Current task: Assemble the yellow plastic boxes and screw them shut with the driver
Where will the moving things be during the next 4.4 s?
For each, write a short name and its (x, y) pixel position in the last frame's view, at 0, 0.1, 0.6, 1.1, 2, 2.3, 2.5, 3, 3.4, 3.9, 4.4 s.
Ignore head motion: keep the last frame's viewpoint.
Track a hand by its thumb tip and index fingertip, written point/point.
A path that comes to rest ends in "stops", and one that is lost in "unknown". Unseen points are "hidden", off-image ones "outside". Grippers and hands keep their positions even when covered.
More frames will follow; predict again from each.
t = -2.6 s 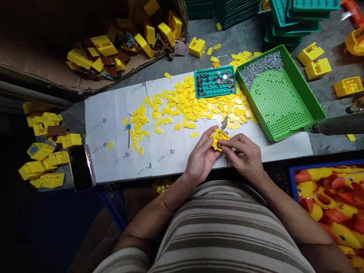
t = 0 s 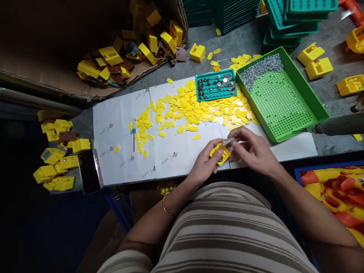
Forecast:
yellow plastic box with circuit board: (220, 154) (219, 152) (219, 151) (221, 151) (218, 151) (218, 153) (221, 153) (222, 155) (221, 155) (219, 147) (239, 146)
grey electric screwdriver: (344, 125) (344, 125) (344, 125) (344, 125) (344, 125) (344, 125) (344, 125) (344, 125) (344, 125) (344, 125) outside
left hand: (225, 149)/(224, 142) (224, 149)/(223, 141) (217, 152)/(217, 139) (221, 153)/(224, 143) (221, 150)/(219, 142) (219, 154)/(219, 143) (220, 154)/(221, 144) (219, 156)/(224, 144) (225, 157)/(225, 144) (221, 147)/(220, 139) (243, 144)/(241, 137)
right hand: (231, 143)/(228, 141) (228, 145)/(228, 144) (227, 161)/(221, 161) (228, 166)/(220, 163) (226, 166)/(221, 165) (226, 169)/(219, 166) (229, 163)/(222, 161) (230, 158)/(221, 153) (229, 156)/(222, 156) unknown

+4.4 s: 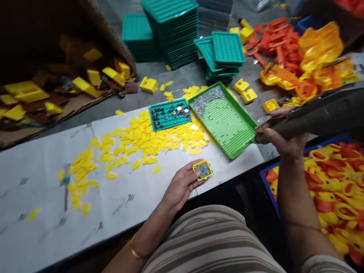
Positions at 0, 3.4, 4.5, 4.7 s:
yellow plastic box with circuit board: (202, 171) (192, 168) (173, 167) (174, 166)
grey electric screwdriver: (316, 116) (292, 141) stops
left hand: (205, 169)/(204, 160) (190, 172)/(194, 155) (174, 173)/(180, 154) (175, 172)/(180, 154)

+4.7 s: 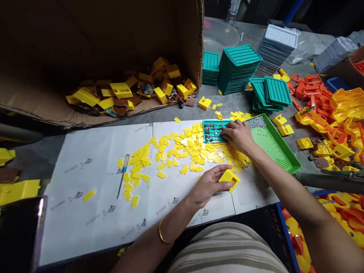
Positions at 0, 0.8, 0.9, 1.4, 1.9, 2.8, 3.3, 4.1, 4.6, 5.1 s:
yellow plastic box with circuit board: (230, 180) (228, 178) (227, 178) (213, 164) (208, 159) (210, 159) (209, 158) (215, 163) (215, 164) (214, 182)
left hand: (236, 186)/(232, 169) (233, 182)/(230, 166) (233, 182)/(229, 166) (219, 165)/(211, 157) (210, 158)/(207, 151) (208, 158)/(210, 152) (207, 158)/(209, 152) (218, 165)/(217, 155) (215, 164)/(216, 156) (215, 184)/(211, 174)
right hand: (222, 134)/(223, 136) (213, 140)/(212, 140) (213, 140)/(211, 140) (216, 142)/(213, 142) (214, 158)/(214, 157) (219, 139)/(214, 139) (215, 141)/(214, 141) (218, 165)/(216, 155) (223, 172)/(216, 158) (225, 154)/(223, 155)

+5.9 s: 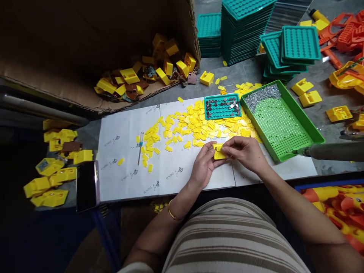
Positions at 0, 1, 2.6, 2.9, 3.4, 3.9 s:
yellow plastic box with circuit board: (220, 152) (241, 157) (260, 161) stops
grey electric screwdriver: (338, 152) outside outside outside outside outside
small flat yellow cover: (221, 149) (242, 155) (261, 159) stops
left hand: (216, 149)/(215, 144) (247, 154)/(242, 150) (264, 157)/(264, 156) (266, 158)/(265, 156) (267, 158)/(265, 156) (271, 158)/(266, 157)
right hand: (220, 149)/(224, 151) (338, 149)/(325, 131) outside/(340, 136) (350, 166)/(343, 143) (346, 166)/(340, 143) (330, 160)/(315, 140)

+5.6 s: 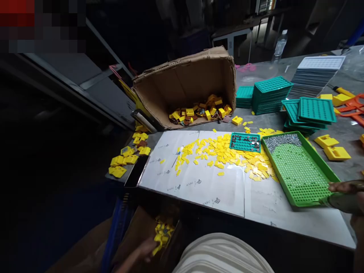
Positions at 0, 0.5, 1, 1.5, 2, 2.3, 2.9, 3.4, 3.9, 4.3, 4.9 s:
bunch of yellow boxes with circuit boards: (200, 113) (200, 113) (198, 112) (198, 119) (196, 126) stops
yellow plastic box with circuit board: hidden hidden hidden hidden hidden hidden (201, 165) (194, 173) (193, 174) (200, 175) (219, 187)
small round metal speaker: hidden hidden hidden hidden hidden hidden (203, 146) (202, 151) (205, 150) (205, 153) (207, 153)

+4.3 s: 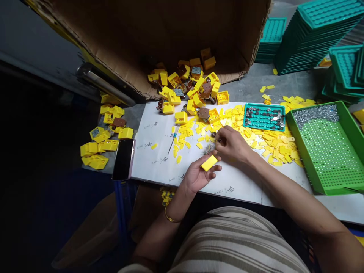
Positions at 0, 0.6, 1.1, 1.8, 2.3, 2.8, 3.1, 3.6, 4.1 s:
yellow plastic box with circuit board: (209, 162) (237, 178) (236, 174) (242, 171) (242, 174) (243, 175) (249, 184) (246, 178) (246, 177)
left hand: (211, 157)/(217, 151) (247, 191)/(246, 169) (247, 186)/(242, 166) (256, 187)/(247, 164) (257, 189)/(249, 166) (255, 183)/(246, 168) (259, 191)/(255, 172) (254, 178)/(248, 169) (245, 174)/(247, 167)
right hand: (220, 145)/(218, 142) (251, 171)/(246, 165) (253, 170)/(248, 168) (249, 179)/(246, 176) (246, 180)/(248, 180) (269, 178)/(259, 170) (255, 168)/(251, 153) (259, 175)/(256, 172) (254, 191)/(249, 189)

